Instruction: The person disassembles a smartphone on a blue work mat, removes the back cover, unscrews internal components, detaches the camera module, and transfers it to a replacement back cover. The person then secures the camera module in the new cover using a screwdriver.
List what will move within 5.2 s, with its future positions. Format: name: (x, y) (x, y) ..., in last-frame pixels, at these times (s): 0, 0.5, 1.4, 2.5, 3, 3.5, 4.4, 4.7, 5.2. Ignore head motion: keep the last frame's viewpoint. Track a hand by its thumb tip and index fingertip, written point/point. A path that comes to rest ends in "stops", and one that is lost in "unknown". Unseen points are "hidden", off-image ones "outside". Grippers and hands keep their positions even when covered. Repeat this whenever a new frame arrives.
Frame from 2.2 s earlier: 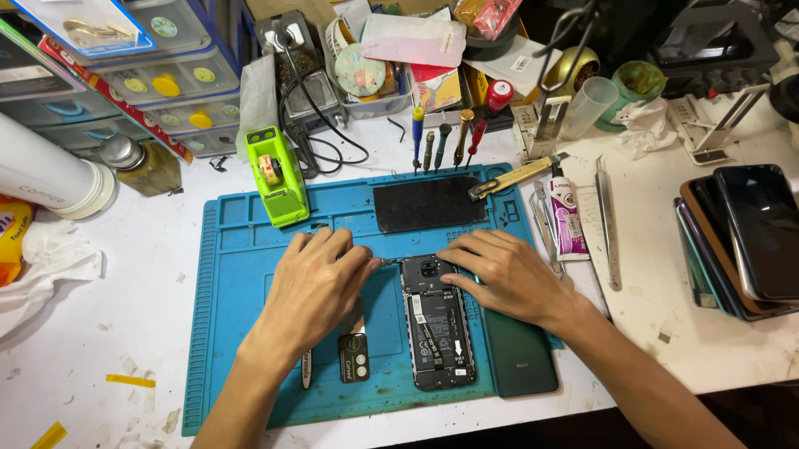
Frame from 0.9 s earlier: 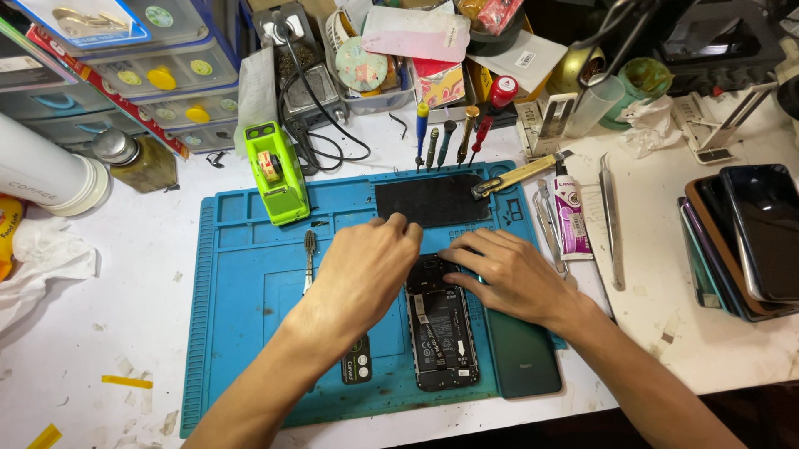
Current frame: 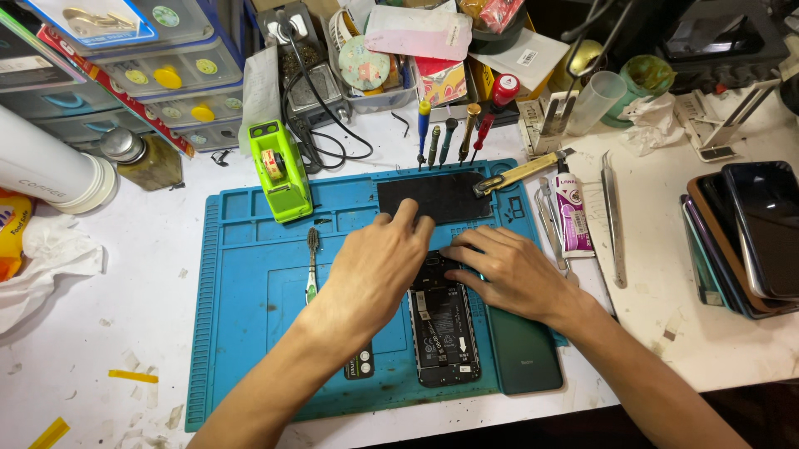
left hand: (390, 259)/(413, 237) (405, 264)/(416, 246) (403, 230)/(385, 233) (378, 256)/(372, 260) (379, 252)/(377, 256) (401, 245)/(423, 250) (396, 258)/(421, 242) (417, 247)/(431, 232) (410, 246)/(427, 238)

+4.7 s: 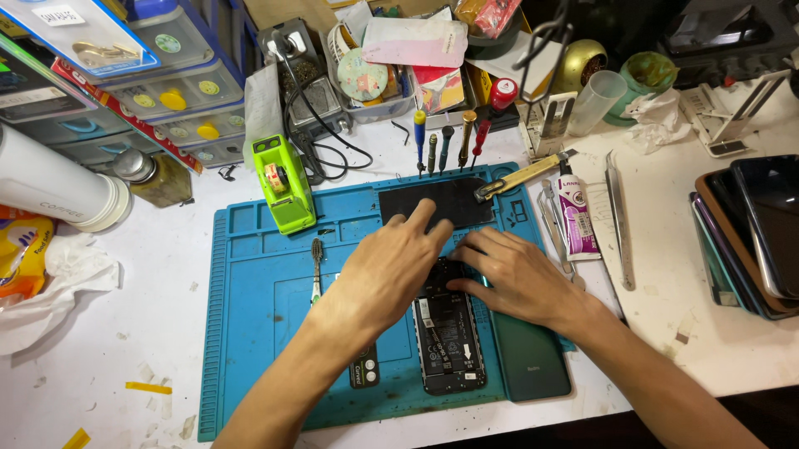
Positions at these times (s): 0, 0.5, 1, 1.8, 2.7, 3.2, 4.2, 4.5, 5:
small teal and silver precision screwdriver: hidden hidden hidden (391, 252) (390, 268) (389, 263) hidden hidden hidden
left hand: (417, 255)/(430, 240) (411, 253)/(427, 245) (404, 252)/(417, 237) (379, 247)/(373, 255) (388, 277)/(387, 270) (382, 263)/(384, 268) (421, 260)/(419, 260) (418, 264)/(433, 250) (422, 254)/(420, 242)
right hand: (455, 280)/(459, 264) (454, 282)/(461, 264) (454, 288)/(460, 267) (455, 287)/(455, 265) (454, 281)/(455, 263) (453, 282)/(443, 270) (453, 286)/(452, 272) stops

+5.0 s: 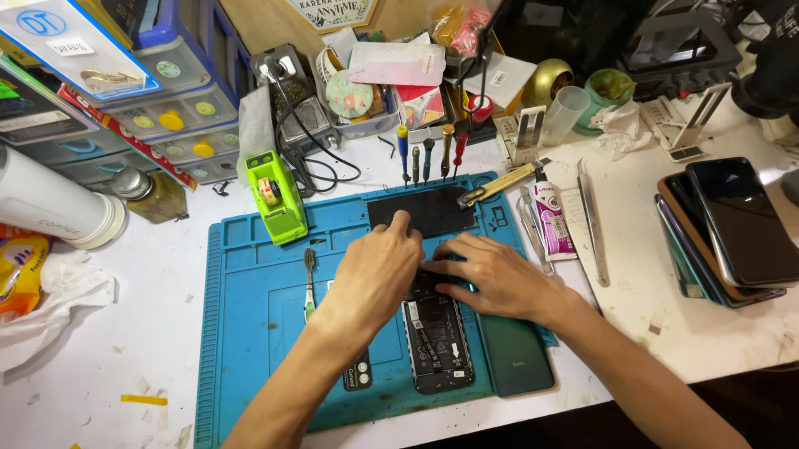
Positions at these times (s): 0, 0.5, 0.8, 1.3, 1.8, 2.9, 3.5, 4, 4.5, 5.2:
left hand: (407, 258)/(405, 247) (380, 249)/(373, 257) (370, 257)/(368, 264) (378, 268)/(373, 273) (393, 263)/(389, 268) (412, 256)/(428, 250) (405, 258)/(415, 248) (413, 262)/(432, 248) (408, 264)/(425, 244) (394, 258)/(393, 259)
right hand: (437, 286)/(435, 275) (437, 285)/(432, 272) (439, 284)/(436, 272) (442, 286)/(447, 279) (445, 286)/(451, 278) (446, 286)/(452, 272) (447, 290)/(452, 265) (447, 291)/(451, 264) stops

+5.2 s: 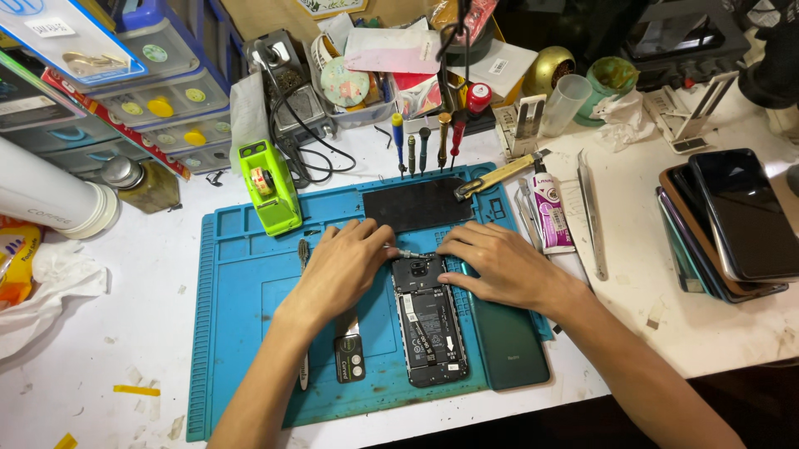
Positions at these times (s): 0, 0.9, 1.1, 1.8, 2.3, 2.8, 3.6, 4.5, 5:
small teal and silver precision screwdriver: (397, 253) (408, 246) (410, 242) hidden hidden hidden hidden hidden hidden
left hand: (390, 249)/(389, 250) (406, 236)/(396, 246) (405, 230)/(399, 239) (413, 236)/(414, 240) (407, 236)/(416, 235) (400, 232)/(415, 229) (428, 241)/(433, 240) (410, 248)/(429, 229) (398, 251)/(413, 238)

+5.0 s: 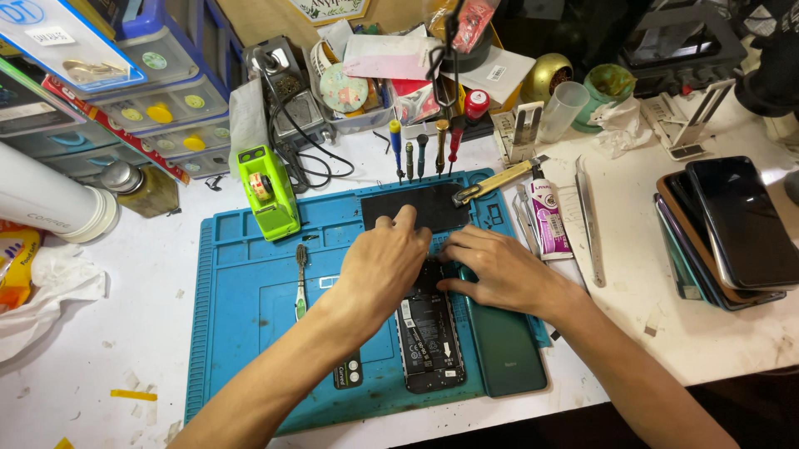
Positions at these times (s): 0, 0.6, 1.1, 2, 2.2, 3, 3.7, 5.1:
small teal and silver precision screwdriver: hidden (393, 258) (394, 255) (402, 251) (400, 252) hidden hidden (419, 261)
left hand: (396, 256)/(410, 243) (382, 257)/(387, 261) (380, 257)/(390, 254) (394, 244)/(392, 254) (391, 245)/(392, 253) (430, 243)/(433, 243) (397, 247)/(400, 245) (396, 256)/(404, 265)

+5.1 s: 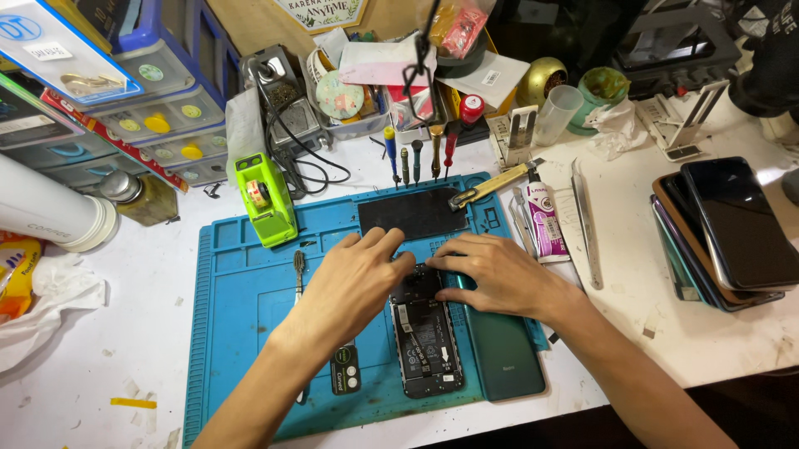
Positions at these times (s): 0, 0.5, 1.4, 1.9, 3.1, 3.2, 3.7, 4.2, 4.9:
left hand: (392, 262)/(401, 270) (416, 267)/(425, 269) (418, 267)/(420, 268) (401, 267)/(411, 263) (410, 272)/(417, 261) (410, 268)/(413, 258) (400, 253)/(385, 250) (400, 260)/(394, 265) (400, 261)/(402, 263)

